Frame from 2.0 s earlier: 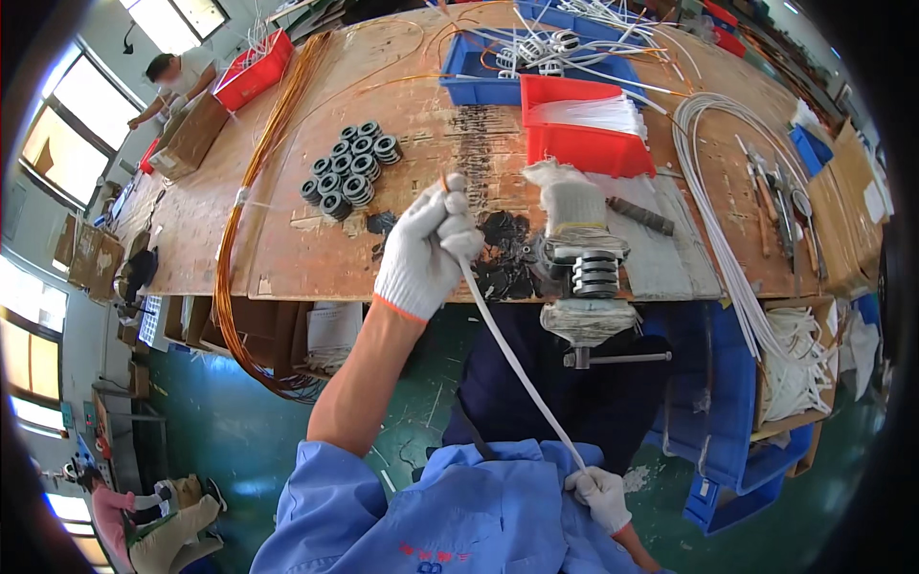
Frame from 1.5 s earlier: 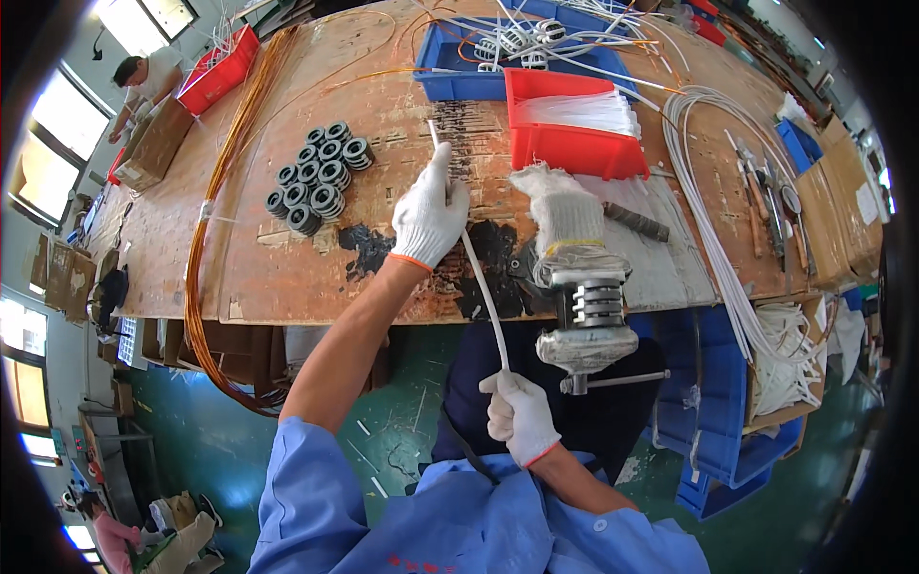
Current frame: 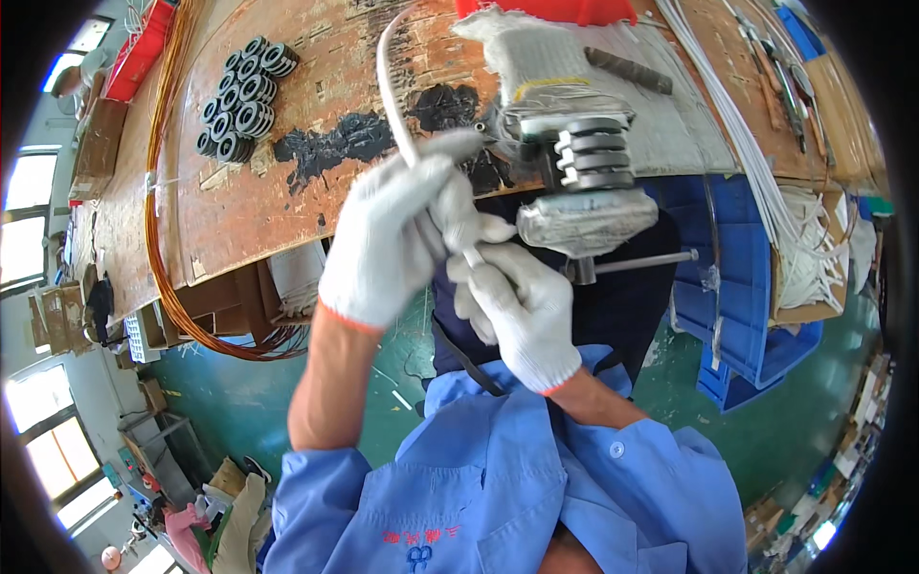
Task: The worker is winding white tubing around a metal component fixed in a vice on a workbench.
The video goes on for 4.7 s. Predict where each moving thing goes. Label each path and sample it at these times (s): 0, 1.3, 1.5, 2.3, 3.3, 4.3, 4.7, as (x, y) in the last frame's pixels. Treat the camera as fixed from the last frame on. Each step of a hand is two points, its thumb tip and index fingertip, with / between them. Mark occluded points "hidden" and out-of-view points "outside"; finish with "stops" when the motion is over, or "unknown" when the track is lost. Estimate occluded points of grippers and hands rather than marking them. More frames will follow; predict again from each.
white-sleeved copper wire: (408, 149) (625, 246) (606, 204) (570, 245) (582, 331) (154, 137) (144, 184)
left hand: (437, 157)/(470, 150) (532, 97)/(567, 60) (470, 85)/(495, 69) (583, 373)/(566, 373) (586, 210)/(550, 103) (582, 212)/(557, 121) (576, 208)/(551, 115)
right hand: (472, 271)/(454, 269) (644, 312)/(614, 319) (628, 232)/(581, 238) (566, 313)/(564, 294) (647, 396)/(648, 384) unknown

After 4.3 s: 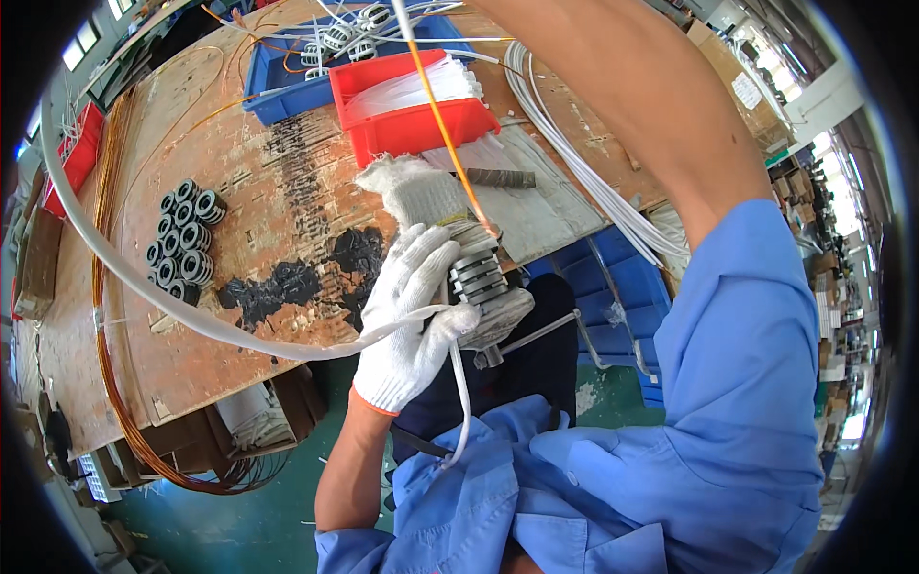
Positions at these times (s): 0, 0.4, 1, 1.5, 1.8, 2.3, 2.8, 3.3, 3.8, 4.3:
white-sleeved copper wire: (144, 284) (136, 325) (104, 335) (101, 303) (184, 243) (159, 263) (181, 285) (189, 262) (196, 249) (83, 286)
left hand: (481, 315)/(451, 251) (476, 314)/(447, 248) (465, 308)/(440, 247) (471, 307)/(446, 244) (474, 309)/(447, 246) (476, 310)/(448, 244) (480, 310)/(439, 241) (482, 323)/(440, 256) (483, 314)/(448, 248) (387, 289)/(386, 215)
right hand: outside outside/(334, 8) outside/(273, 10) (348, 39)/(362, 69) (415, 53)/(403, 95) (364, 116)/(367, 159) (375, 132)/(361, 165) (370, 112)/(354, 140) (464, 61)/(448, 102) outside/(398, 14)

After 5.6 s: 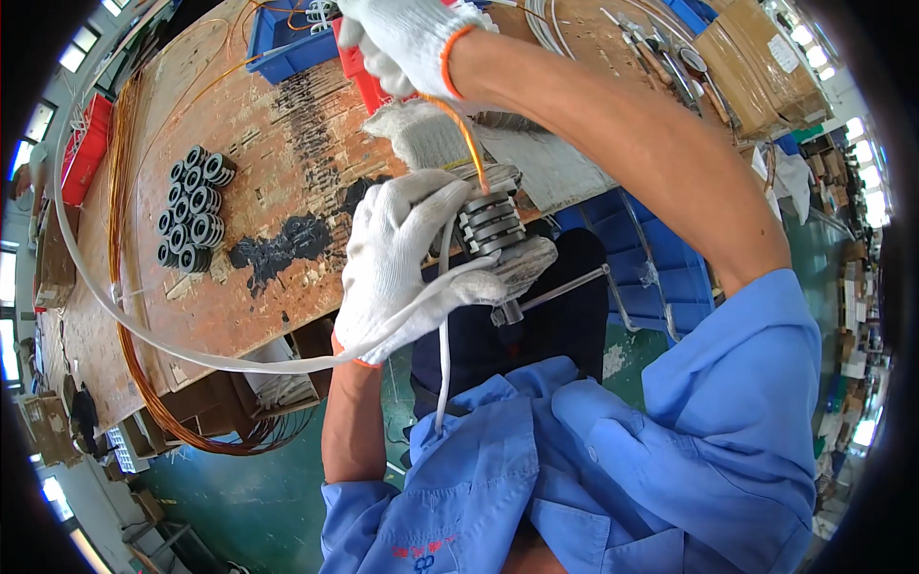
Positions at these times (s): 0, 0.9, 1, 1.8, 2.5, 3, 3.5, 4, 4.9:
white-sleeved copper wire: (122, 317) (375, 127) (372, 134) (541, 310) (504, 285) (546, 331) (612, 315) (308, 56) (430, 75)
left hand: (507, 300)/(465, 188) (473, 214)/(462, 181) (473, 213)/(459, 180) (457, 201)/(454, 180) (499, 246)/(471, 186) (494, 257)/(458, 184) (491, 247)/(463, 183) (406, 149)/(460, 126) (524, 319)/(484, 195)
right hand: (352, 8)/(352, 57) (571, 354)/(567, 368) (585, 369)/(581, 381) (574, 394)/(562, 414) (508, 312)/(498, 351) (608, 414)/(605, 408) (731, 350)/(720, 346) outside outside

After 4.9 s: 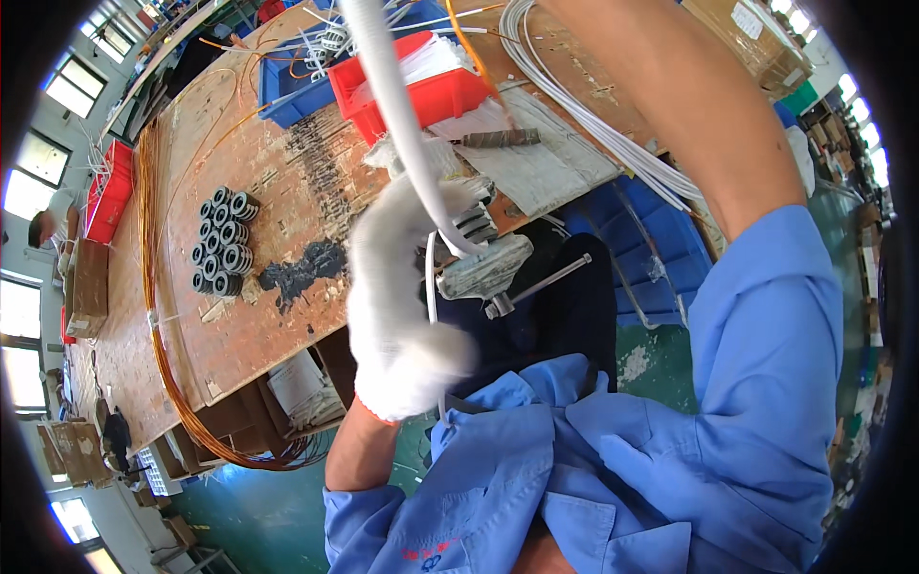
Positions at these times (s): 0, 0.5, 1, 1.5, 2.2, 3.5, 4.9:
white-sleeved copper wire: (396, 115) (202, 106) (197, 111) (214, 88) (507, 279) (674, 347) (727, 348)
left hand: (446, 271)/(428, 197) (260, 168)/(329, 234) (253, 147)/(315, 211) (269, 108)/(315, 186) (318, 64)/(330, 137) (460, 200)/(439, 201) (675, 420)/(630, 416)
right hand: outside outside (383, 50)/(377, 69) (406, 191)/(411, 180) (590, 376)/(600, 372) (642, 351)/(558, 316) (828, 80)/(821, 73)

